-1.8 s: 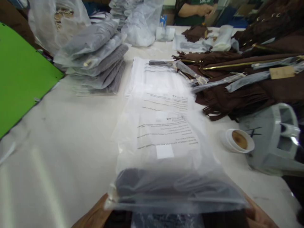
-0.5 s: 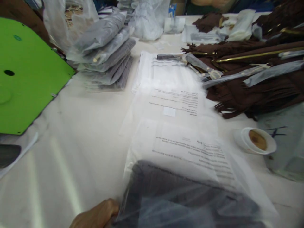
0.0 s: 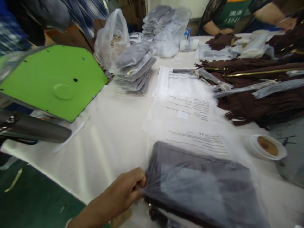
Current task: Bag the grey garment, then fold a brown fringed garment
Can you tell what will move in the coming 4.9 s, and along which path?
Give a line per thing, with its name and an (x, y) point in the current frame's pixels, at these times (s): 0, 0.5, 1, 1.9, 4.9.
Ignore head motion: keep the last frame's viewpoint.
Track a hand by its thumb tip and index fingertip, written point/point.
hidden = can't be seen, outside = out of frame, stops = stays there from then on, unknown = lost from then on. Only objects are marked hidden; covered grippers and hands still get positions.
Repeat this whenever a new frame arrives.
folded grey garment: (202, 187) (203, 187) (205, 188) (213, 188) (214, 181)
clear printed plastic bag: (202, 177) (205, 181) (209, 186) (218, 186) (214, 185)
left hand: (138, 190)/(140, 189) (133, 196)/(133, 186) (140, 203)/(135, 188) (164, 163)/(161, 160) (146, 184)/(143, 190)

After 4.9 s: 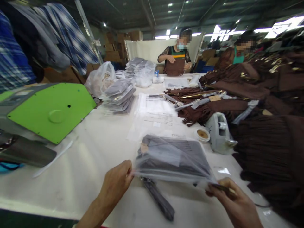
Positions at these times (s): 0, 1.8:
left hand: (131, 172)/(129, 178) (134, 171)/(136, 158)
right hand: (211, 188)/(216, 196) (163, 175)/(162, 170)

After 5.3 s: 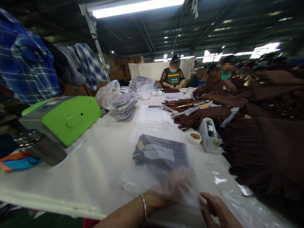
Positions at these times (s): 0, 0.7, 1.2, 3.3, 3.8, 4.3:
clear printed plastic bag: (161, 168) (158, 168) (156, 167) (161, 165) (158, 165) (157, 162)

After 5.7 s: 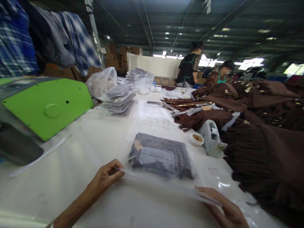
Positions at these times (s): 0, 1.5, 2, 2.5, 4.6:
clear printed plastic bag: (161, 165) hidden hidden (159, 160) (161, 158)
right hand: (206, 204)/(199, 195) (228, 139)/(227, 145) (224, 134)/(226, 140) (217, 153)/(228, 162) (172, 152)/(176, 154)

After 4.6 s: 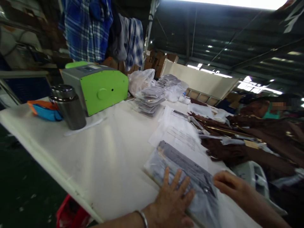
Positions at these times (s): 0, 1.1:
folded grey garment: (185, 179) (178, 173)
clear printed plastic bag: (184, 181) (177, 173)
left hand: (196, 227)/(196, 192) (189, 197)/(193, 191)
right hand: (202, 181)/(206, 185) (178, 148)/(177, 140)

